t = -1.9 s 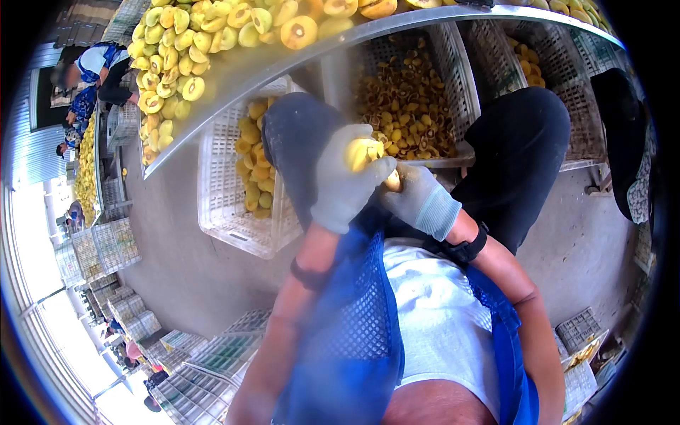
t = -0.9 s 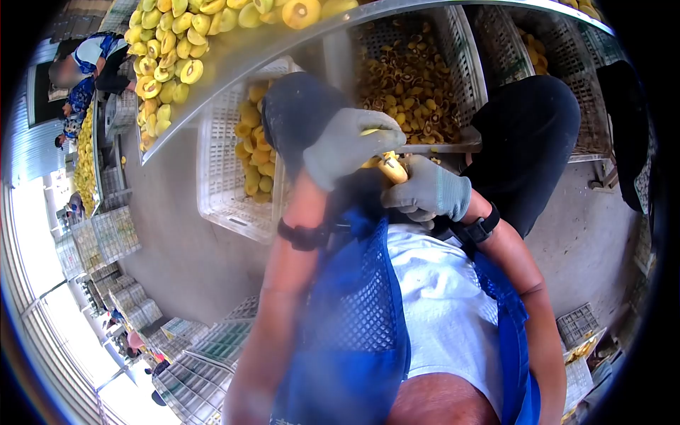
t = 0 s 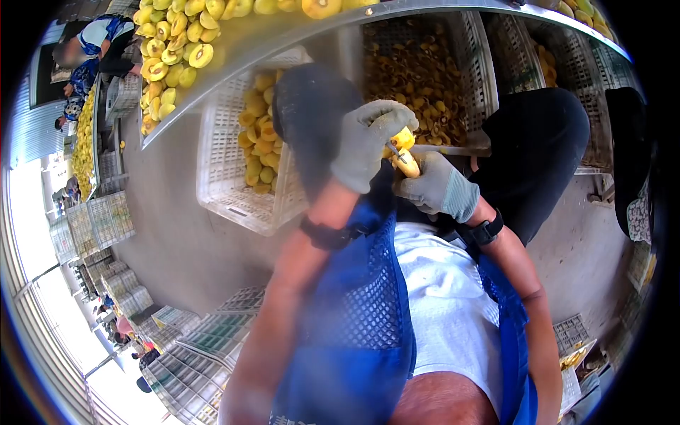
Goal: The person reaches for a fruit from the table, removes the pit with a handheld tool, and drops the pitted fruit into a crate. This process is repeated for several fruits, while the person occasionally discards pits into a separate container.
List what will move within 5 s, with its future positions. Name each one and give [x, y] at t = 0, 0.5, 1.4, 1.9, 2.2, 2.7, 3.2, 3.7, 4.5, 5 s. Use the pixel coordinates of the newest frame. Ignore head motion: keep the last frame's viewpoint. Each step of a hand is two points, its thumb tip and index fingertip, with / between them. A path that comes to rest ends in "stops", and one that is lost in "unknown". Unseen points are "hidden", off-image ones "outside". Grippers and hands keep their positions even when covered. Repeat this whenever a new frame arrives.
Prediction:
wooden-handled pitting tool: [405, 160] [405, 158] [400, 159] [411, 147] [405, 148] [407, 145] [406, 140] [422, 125] [426, 127] [427, 133]
yellow peach half: [398, 139] [400, 137] [391, 130] [294, 81] hidden hidden hidden hidden hidden hidden
yellow peach half: [321, 6] [321, 6] [321, 6] [321, 6] [321, 6] [321, 6] [329, 5] [362, 18] [409, 91] [413, 100]
left hand: [401, 115]/[412, 121] [402, 111]/[412, 118] [411, 124]/[405, 123] [322, 71]/[310, 68] [371, 123]/[363, 91] [344, 26]/[328, 10] [333, 7]/[311, 9] [362, 26]/[334, 10] [408, 103]/[392, 80] [415, 113]/[391, 77]
right hand: [397, 188]/[396, 176] [397, 190]/[402, 187] [399, 175]/[396, 164] [400, 156]/[412, 154] [397, 149]/[408, 152] [403, 156]/[409, 153] [399, 153]/[407, 149] [410, 138]/[412, 128] [403, 135]/[412, 130] [408, 151]/[407, 150]

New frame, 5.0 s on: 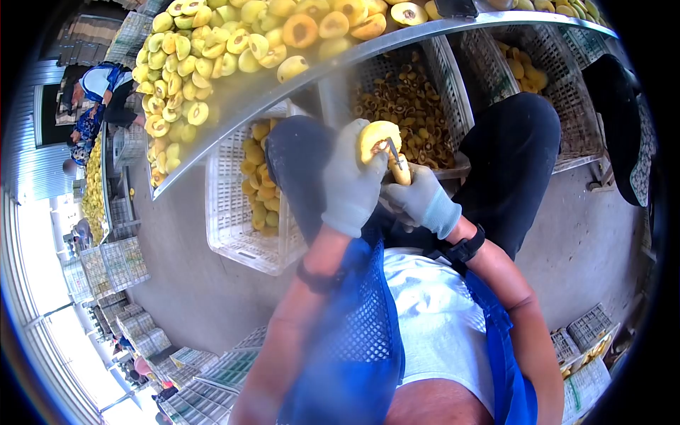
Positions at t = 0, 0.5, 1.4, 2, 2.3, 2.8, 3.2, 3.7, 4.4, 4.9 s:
wooden-handled pitting tool: [398, 168] [396, 177] [387, 188] [387, 188] [387, 186] [393, 178] [388, 179] [391, 174] [394, 165] [391, 177]
yellow peach half: [379, 141] [375, 151] [383, 165] [386, 167] [386, 166] [334, 153] hidden hidden hidden hidden
yellow peach half: [292, 68] [292, 68] [292, 68] [292, 68] [292, 68] [292, 68] [292, 68] [297, 58] [373, 142] [381, 153]
left hand: [383, 153]/[359, 124] [395, 166]/[366, 126] [377, 142]/[390, 147] [380, 141]/[394, 149] [388, 142]/[396, 149] [332, 130]/[343, 130] [244, 113]/[231, 108] [307, 58]/[288, 57] [345, 122]/[367, 111] [378, 134]/[385, 128]
right hand: [383, 188]/[383, 186] [375, 191]/[375, 186] [379, 221]/[382, 211] [381, 216]/[384, 213] [383, 206]/[385, 202] [386, 192]/[391, 189] [380, 196]/[385, 191] [382, 189]/[385, 184] [378, 178]/[382, 173] [381, 202]/[388, 206]

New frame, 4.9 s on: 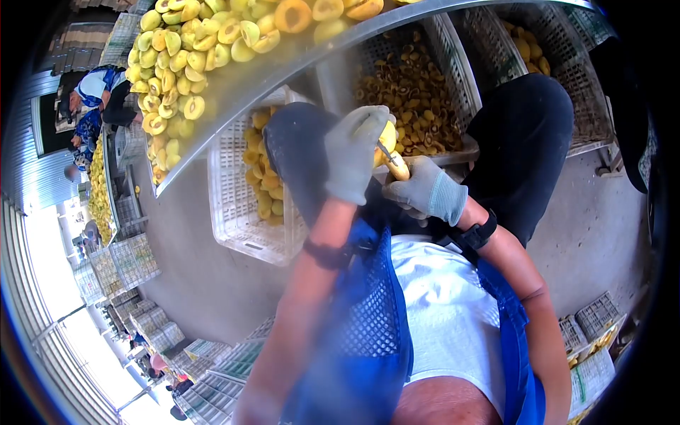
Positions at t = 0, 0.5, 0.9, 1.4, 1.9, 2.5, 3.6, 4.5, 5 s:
wooden-handled pitting tool: [395, 165] [395, 168] [399, 174] [400, 175] [393, 181] [404, 158] [394, 151] [397, 153] [393, 164]
yellow peach half: [384, 140] [374, 141] [375, 144] [375, 143] [387, 161] [278, 135] hidden hidden hidden
yellow peach half: hidden hidden hidden hidden hidden hidden [249, 62] [371, 137] [371, 149]
left hand: [380, 120]/[387, 113] [381, 130]/[381, 116] [394, 147]/[383, 119] [401, 151]/[378, 118] [388, 134]/[400, 133] [261, 118]/[265, 107] [259, 60]/[242, 60] [355, 131]/[363, 110] [375, 141]/[369, 120]
right hand: [386, 191]/[393, 195] [388, 199]/[391, 193] [390, 202]/[392, 195] [384, 203]/[396, 206] [389, 211]/[389, 208] [388, 192]/[389, 199] [381, 179]/[375, 175] [386, 170]/[386, 159] [386, 181]/[386, 174]

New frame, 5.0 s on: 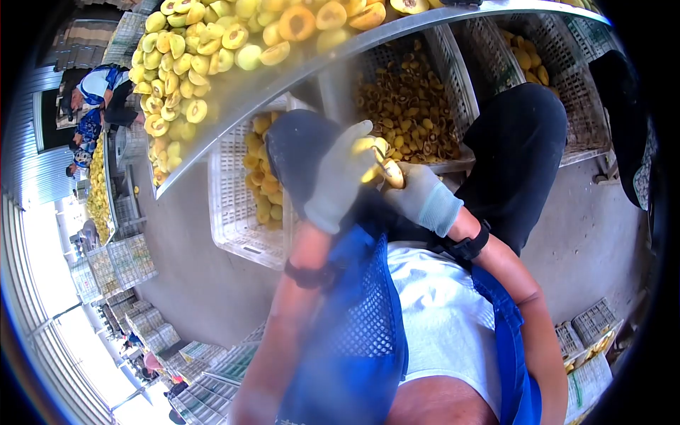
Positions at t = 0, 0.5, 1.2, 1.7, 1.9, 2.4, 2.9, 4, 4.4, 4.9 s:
wooden-handled pitting tool: [391, 172] [391, 187] [386, 191] [385, 168] [390, 161] [388, 162] [390, 160] [387, 182] [385, 185] [385, 167]
greenish-yellow peach half: [249, 56] [249, 56] [249, 56] [249, 56] [249, 54] [245, 67] [366, 140] [380, 160] [367, 150] hidden
left hand: [374, 149]/[369, 129] [388, 165]/[382, 145] [353, 134]/[375, 138] [246, 91]/[231, 82] [257, 58]/[241, 47] [233, 64]/[250, 57] [350, 127]/[369, 120] [379, 124]/[393, 150] [336, 112]/[368, 127] [261, 80]/[242, 71]
right hand: [384, 188]/[384, 181] [387, 201]/[380, 193] [385, 229]/[387, 231] [373, 195]/[380, 197] [375, 186]/[383, 189] [373, 187]/[378, 185] [374, 178]/[379, 168] [384, 209]/[390, 209] [377, 216]/[388, 218] [372, 195]/[376, 197]

